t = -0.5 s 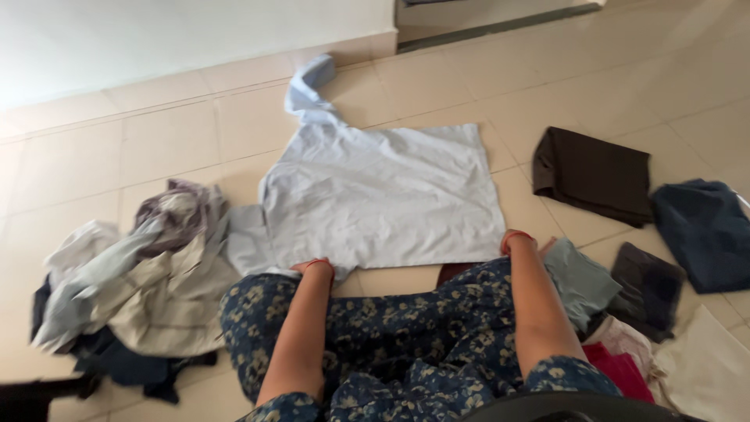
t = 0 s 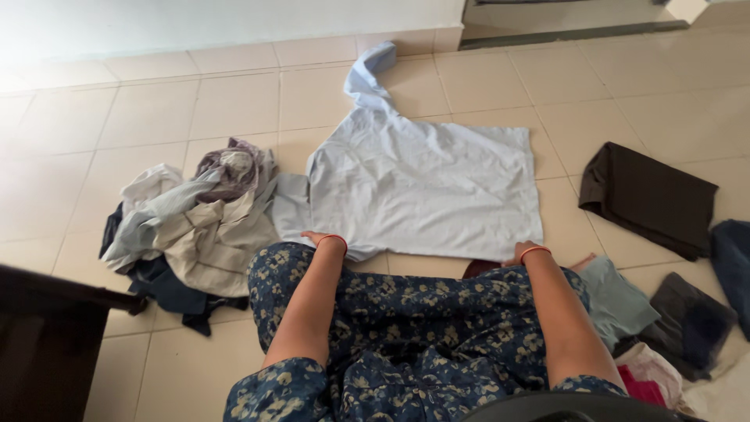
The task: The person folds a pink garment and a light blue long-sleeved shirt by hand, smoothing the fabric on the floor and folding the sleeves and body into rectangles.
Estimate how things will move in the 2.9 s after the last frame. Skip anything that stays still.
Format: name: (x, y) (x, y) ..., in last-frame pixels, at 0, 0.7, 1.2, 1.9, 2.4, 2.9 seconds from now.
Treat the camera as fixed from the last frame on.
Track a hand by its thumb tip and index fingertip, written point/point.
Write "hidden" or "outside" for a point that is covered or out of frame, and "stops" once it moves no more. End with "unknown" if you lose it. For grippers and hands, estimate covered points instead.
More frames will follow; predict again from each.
light blue long-sleeved shirt: (422, 188) (419, 175) (427, 165) (417, 165) (425, 159) (423, 166)
left hand: (337, 257)/(328, 244) (289, 219)/(289, 205) (332, 137)/(326, 112) (320, 197)/(317, 193) (324, 189)/(321, 188) (319, 201)/(315, 203)
right hand: (499, 268)/(516, 252) (534, 234)/(532, 232) (535, 191)/(542, 189) (526, 220)/(540, 215) (528, 222)/(537, 215) (549, 217)/(554, 212)

